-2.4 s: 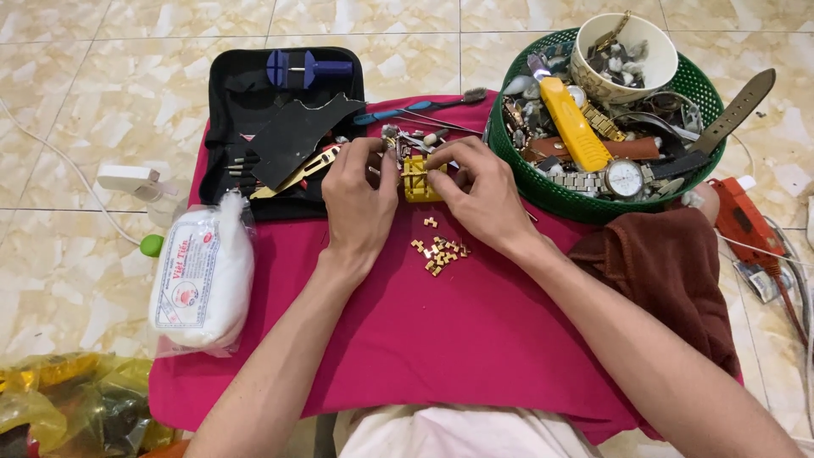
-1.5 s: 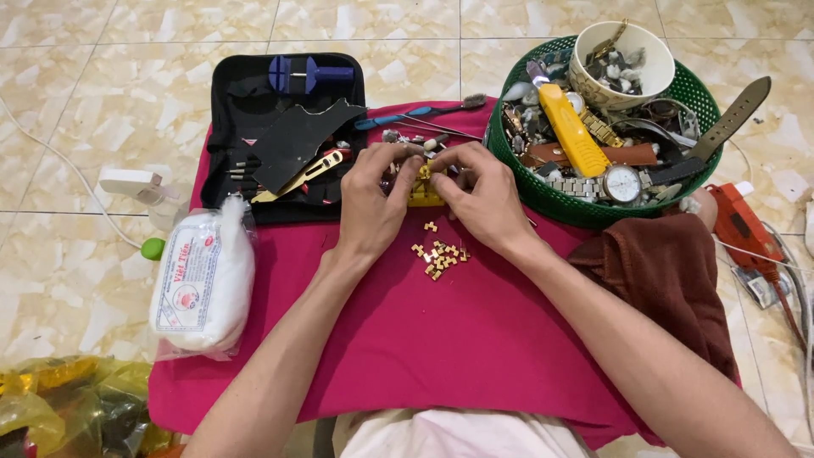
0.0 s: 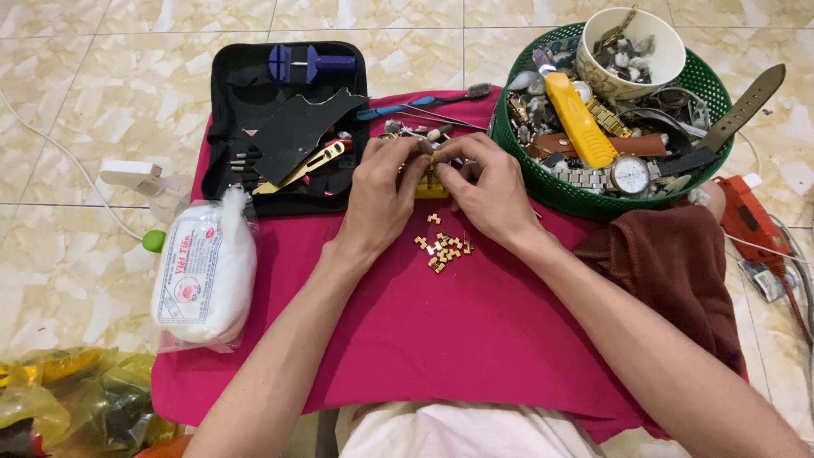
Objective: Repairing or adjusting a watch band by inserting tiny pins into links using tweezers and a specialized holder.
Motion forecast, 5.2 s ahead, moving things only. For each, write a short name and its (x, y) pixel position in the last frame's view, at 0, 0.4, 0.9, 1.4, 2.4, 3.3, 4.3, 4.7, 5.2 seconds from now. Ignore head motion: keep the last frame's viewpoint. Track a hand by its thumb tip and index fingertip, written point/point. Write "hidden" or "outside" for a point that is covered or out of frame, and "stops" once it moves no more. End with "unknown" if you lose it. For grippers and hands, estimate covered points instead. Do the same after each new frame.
gold metal watch band: (425, 170) hidden hidden hidden hidden hidden (390, 163) (415, 159) (416, 164)
thin metal pin punch: (426, 149) (429, 149) (429, 153) (428, 156) (428, 155) (428, 156) (413, 141) (408, 137) (408, 137)
left hand: (427, 156)/(433, 147) (430, 159)/(436, 150) (429, 160)/(435, 153) (431, 163)/(434, 157) (432, 164)/(431, 161) (432, 165)/(431, 159) (417, 151)/(419, 146) stops
right hand: (445, 170)/(434, 160) (480, 169)/(479, 161) (478, 165)/(469, 156) (491, 162)/(479, 155) (487, 165)/(478, 161) (490, 166)/(478, 162) (474, 178)/(461, 166) (434, 164)/(431, 148) (433, 167)/(433, 164)

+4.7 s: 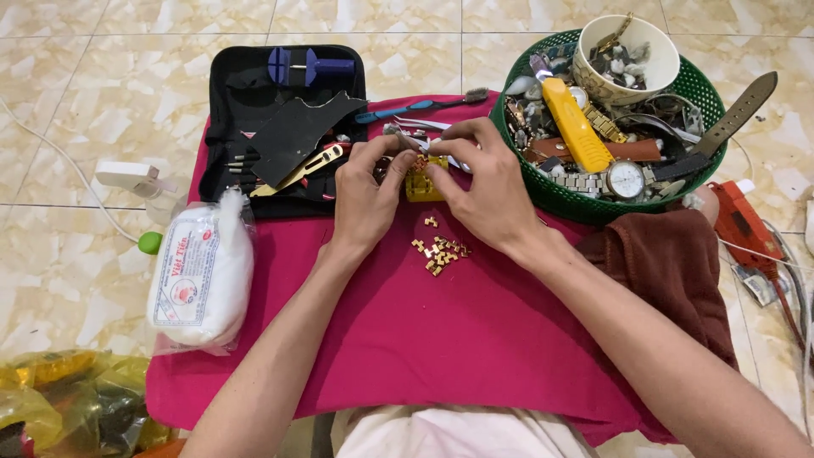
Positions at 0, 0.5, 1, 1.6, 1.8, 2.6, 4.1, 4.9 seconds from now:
yellow slotted watch band holder: (426, 179) (426, 179) (424, 180) (435, 169) (442, 148) (438, 152) (436, 158) (430, 171)
gold metal watch band: (415, 163) (416, 168) (403, 176) (396, 182) (396, 183) (399, 184) hidden hidden
left hand: (412, 154)/(415, 148) (414, 151)/(413, 153) (400, 142)/(401, 147) (391, 137)/(393, 141) (390, 138)/(392, 141) (396, 142)/(397, 143) (395, 143)/(399, 145) (369, 144)/(378, 142)
right hand: (433, 168)/(430, 152) (432, 171)/(432, 168) (438, 201)/(434, 191) (444, 192)/(444, 151) (449, 170)/(447, 148) (431, 194)/(433, 190) (447, 184)/(434, 141) (397, 227)/(391, 193)

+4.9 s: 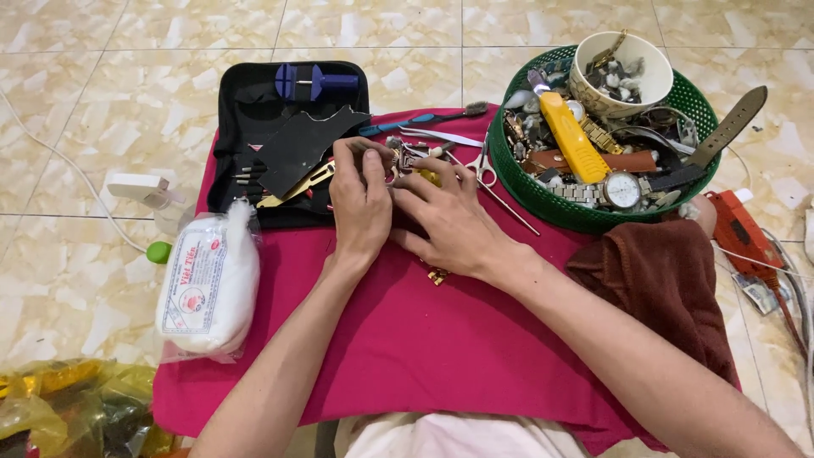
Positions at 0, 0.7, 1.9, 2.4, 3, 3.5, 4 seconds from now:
gold metal watch band: hidden (395, 196) (413, 169) (412, 179) (404, 179) (397, 179) (395, 179)
thin metal pin punch: hidden hidden (405, 154) (405, 154) (418, 159) (449, 154) (445, 159)
left hand: (369, 152)/(378, 149) (369, 152)/(378, 144) (401, 155)/(401, 150) (405, 158)/(405, 151) (418, 165)/(422, 156) stops
right hand: (397, 232)/(391, 199) (397, 206)/(388, 183) (437, 176)/(428, 163) (441, 184)/(429, 177) (422, 164)/(418, 152) (463, 146)/(458, 138) (456, 151)/(448, 146)

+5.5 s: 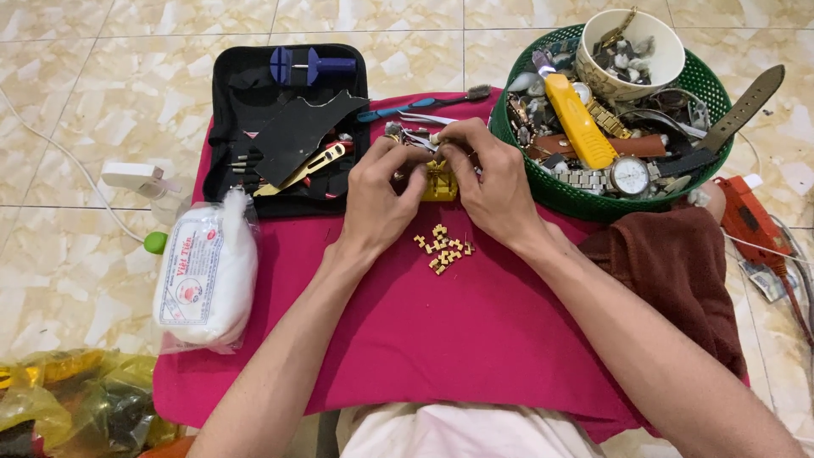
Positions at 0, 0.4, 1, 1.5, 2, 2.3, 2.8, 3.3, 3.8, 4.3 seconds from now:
small watchmaker's hammer: hidden hidden (463, 155) (463, 154) (464, 157) (467, 150) (473, 161) (474, 157) (484, 152) (474, 157)
right hand: (450, 143)/(442, 139) (440, 148)/(421, 135) (483, 172)/(469, 157) (482, 166)/(466, 155) (483, 168)/(467, 160) (487, 158)/(467, 152) (496, 169)/(481, 162) (498, 167)/(482, 158) (504, 162)/(486, 151) (499, 168)/(482, 160)

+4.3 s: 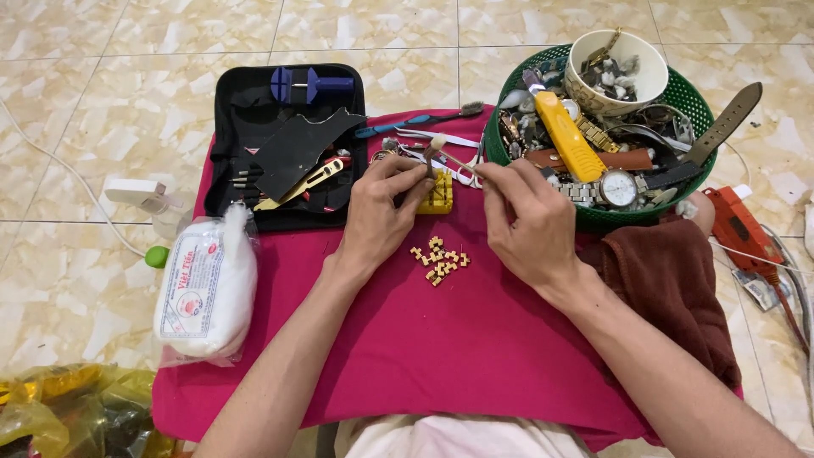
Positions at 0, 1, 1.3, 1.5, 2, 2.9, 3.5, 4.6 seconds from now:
yellow slotted watch band holder: (435, 193) (435, 193) (435, 193) (433, 195) (430, 194) (424, 199) (424, 199) (439, 158)
small watchmaker's hammer: (467, 168) (469, 168) (468, 163) (452, 171) (443, 165) (443, 165) (443, 165) hidden
gold metal watch band: hidden hidden hidden hidden hidden (414, 188) (392, 194) (389, 182)
thin metal pin punch: (429, 168) (430, 170) (426, 169) (423, 168) (409, 158) (410, 159) (410, 158) (360, 140)
left hand: (432, 181)/(434, 167) (433, 185)/(433, 173) (428, 182)/(432, 174) (426, 180)/(428, 175) (414, 171)/(418, 170) (414, 174)/(421, 170) (421, 174)/(416, 181) (371, 152)/(375, 153)
right hand: (491, 177)/(475, 169) (487, 178)/(473, 171) (492, 178)/(473, 163) (487, 190)/(459, 171) (454, 195)/(447, 180) (428, 190)/(428, 188) (433, 197)/(435, 196) (445, 180)/(442, 158)

